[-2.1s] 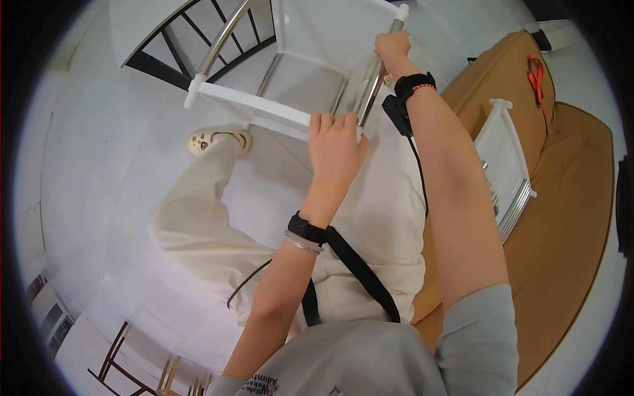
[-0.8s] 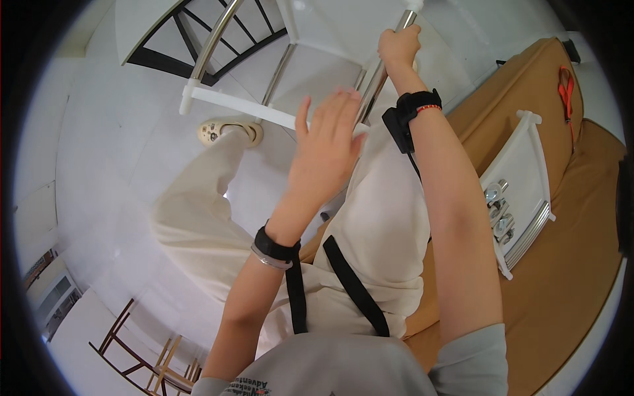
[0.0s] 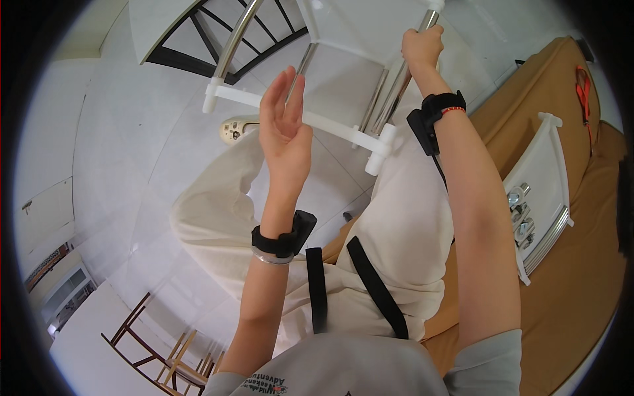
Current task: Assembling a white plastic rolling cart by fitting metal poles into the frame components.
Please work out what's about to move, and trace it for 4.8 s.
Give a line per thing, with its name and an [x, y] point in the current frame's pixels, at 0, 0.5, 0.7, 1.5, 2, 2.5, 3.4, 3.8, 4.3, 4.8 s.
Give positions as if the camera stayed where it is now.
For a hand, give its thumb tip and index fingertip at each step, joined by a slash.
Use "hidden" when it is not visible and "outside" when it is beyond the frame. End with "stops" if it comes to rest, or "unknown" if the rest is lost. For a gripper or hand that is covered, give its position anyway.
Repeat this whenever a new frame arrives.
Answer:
white plastic cart frame: [325, 59] [324, 61] [324, 60] [324, 60] [325, 59] [324, 58] [318, 68] [312, 78] [314, 86] [305, 103]
metal pole: [403, 75] [403, 76] [403, 75] [402, 75] [401, 75] [401, 74] [426, 76] [392, 106] [363, 140] [358, 156]
left hand: [304, 125]/[284, 73] [303, 124]/[286, 74] [304, 116]/[290, 74] [306, 123]/[293, 77] [311, 128]/[299, 75] [322, 131]/[324, 83] [378, 162]/[370, 140] [321, 175]/[318, 155] [302, 194]/[295, 156] [360, 169]/[360, 146]
right hand: [414, 32]/[427, 33] [415, 33]/[427, 34] [414, 33]/[428, 33] [413, 33]/[428, 34] [412, 32]/[427, 33] [414, 32]/[430, 32] [423, 38]/[429, 35] [401, 68]/[405, 72] [385, 112]/[386, 114] [418, 86]/[425, 83]

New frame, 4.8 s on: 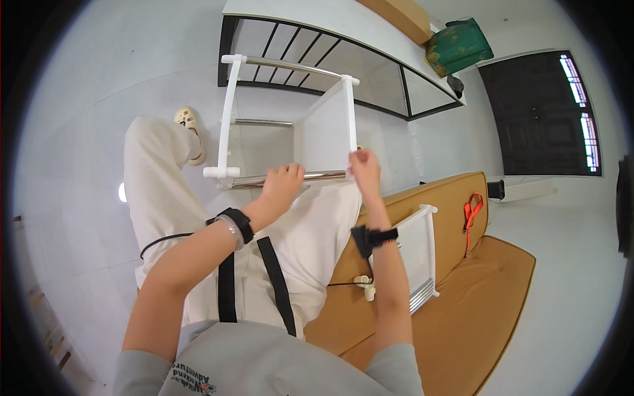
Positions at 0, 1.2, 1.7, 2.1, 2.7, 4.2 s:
white plastic cart frame: [290, 124] [286, 128] [283, 132] [281, 134] [301, 138] [293, 134]
metal pole: [290, 178] [286, 184] [284, 191] [273, 201] [315, 188] [404, 291]
left hand: [286, 188]/[295, 172] [308, 183]/[308, 180] [312, 190]/[305, 188] [302, 203]/[289, 200] [313, 200]/[309, 188] [229, 152]/[227, 137]
right hand: [349, 153]/[353, 155] [343, 139]/[351, 135] [339, 139]/[346, 135] [347, 138]/[354, 133] [326, 204]/[337, 188] [392, 297]/[404, 296]

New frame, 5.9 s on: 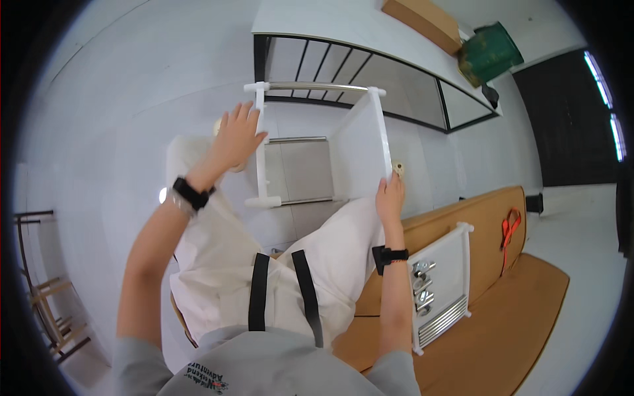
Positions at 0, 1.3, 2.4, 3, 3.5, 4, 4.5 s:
white plastic cart frame: [322, 147] [314, 137] [314, 153] [309, 156] [307, 142] [302, 143] [303, 154]
metal pole: [317, 86] [317, 86] [317, 86] [317, 86] [317, 86] [317, 86] [340, 192]
left hand: [261, 137]/[256, 114] [255, 98]/[255, 82] [245, 137]/[255, 100] [250, 159]/[258, 120] [252, 171]/[257, 138] [259, 189]/[263, 161] [282, 227]/[288, 209]
right hand: [382, 181]/[394, 173] [379, 175]/[386, 173] [378, 178]/[387, 168] [369, 136]/[379, 136] [370, 149]/[376, 151] [366, 157]/[368, 159] [366, 170]/[364, 175]

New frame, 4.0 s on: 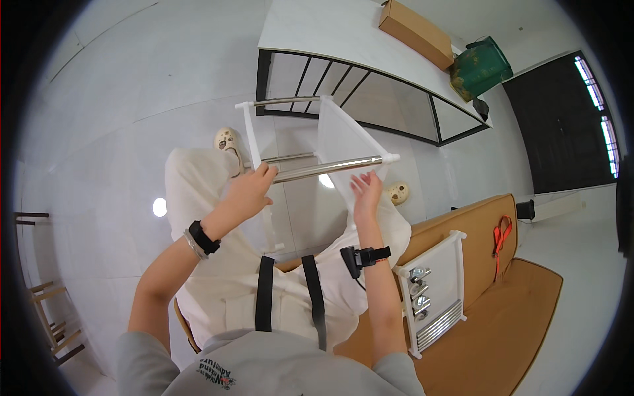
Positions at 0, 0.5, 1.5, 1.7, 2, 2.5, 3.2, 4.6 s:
white plastic cart frame: [312, 158] [310, 168] [309, 172] [306, 171] [305, 168] [306, 168] [310, 168] [294, 173]
metal pole: [328, 167] [343, 205] [337, 204] [338, 207] [338, 203] [327, 196] [332, 203] [310, 228]
left hand: [269, 201]/[274, 174] [288, 238]/[295, 220] [287, 233]/[290, 214] [291, 237]/[293, 220] [295, 228]/[295, 217] [313, 221]/[309, 203] [335, 212]/[329, 203] [336, 224]/[325, 222]
right hand: [369, 172]/[370, 173] [368, 184]/[365, 189] [365, 184]/[362, 189] [363, 188]/[364, 193] [363, 185]/[366, 188] [347, 183]/[349, 187] [367, 196]/[380, 195] [352, 174]/[354, 168]

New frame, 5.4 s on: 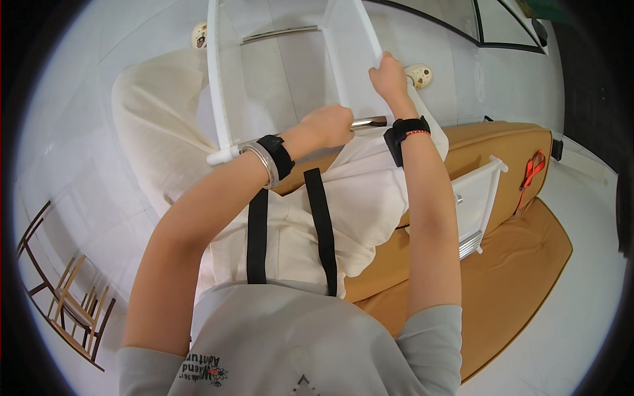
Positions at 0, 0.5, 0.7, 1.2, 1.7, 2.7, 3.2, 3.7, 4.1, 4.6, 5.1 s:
white plastic cart frame: [292, 69] [292, 68] [294, 68] [290, 71] [292, 71] [298, 65] [303, 65] [304, 68] [314, 66] [320, 59] [303, 53]
metal pole: [315, 134] [314, 131] [316, 135] [308, 136] [307, 129] [306, 140] [314, 138] [321, 135] [346, 133] [385, 110] [374, 109]
left hand: [349, 135]/[337, 133] [350, 142]/[330, 140] [352, 141]/[337, 136] [356, 135]/[342, 130] [352, 131]/[341, 128] [360, 152]/[340, 148] [291, 146]/[286, 105] [243, 161]/[238, 121] [263, 165]/[267, 139] [308, 148]/[303, 124] [307, 150]/[297, 130]
right hand: [375, 69]/[383, 63] [374, 70]/[382, 62] [377, 69]/[384, 62] [373, 69]/[381, 62] [375, 69]/[383, 62] [392, 75]/[395, 54] [371, 140]/[370, 135] [378, 137]/[379, 127] [425, 122]/[431, 115] [409, 101]/[397, 100] [394, 89]/[387, 94]

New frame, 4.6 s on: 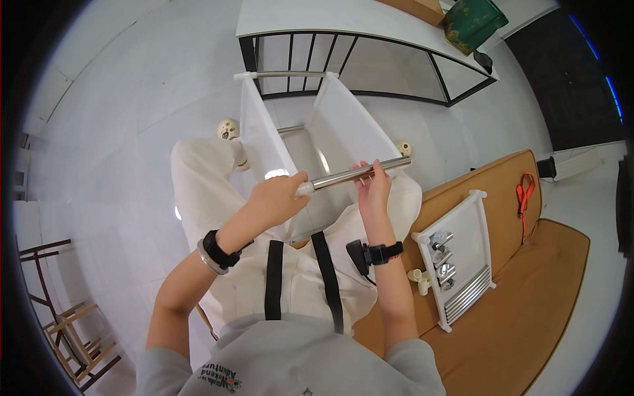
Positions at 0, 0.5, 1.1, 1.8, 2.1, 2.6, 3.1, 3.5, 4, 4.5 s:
metal pole: [362, 172] [356, 176] [359, 180] [365, 185] [361, 185] [352, 167] [357, 165] [359, 166] [360, 172] [358, 172]
left hand: [306, 199]/[303, 184] [307, 203]/[299, 190] [318, 215]/[306, 203] [325, 225]/[324, 206] [315, 223]/[318, 204] [308, 209]/[308, 191] [307, 203]/[307, 187] [309, 202]/[308, 187] [311, 207]/[311, 193] [309, 209]/[311, 194]
right hand: [376, 160]/[370, 163] [367, 157]/[363, 162] [365, 163]/[363, 171] [363, 170]/[362, 176] [359, 172]/[359, 174] [352, 155]/[355, 156] [363, 145]/[363, 154] [368, 144]/[368, 157] [363, 155]/[365, 163] [350, 163]/[360, 163]

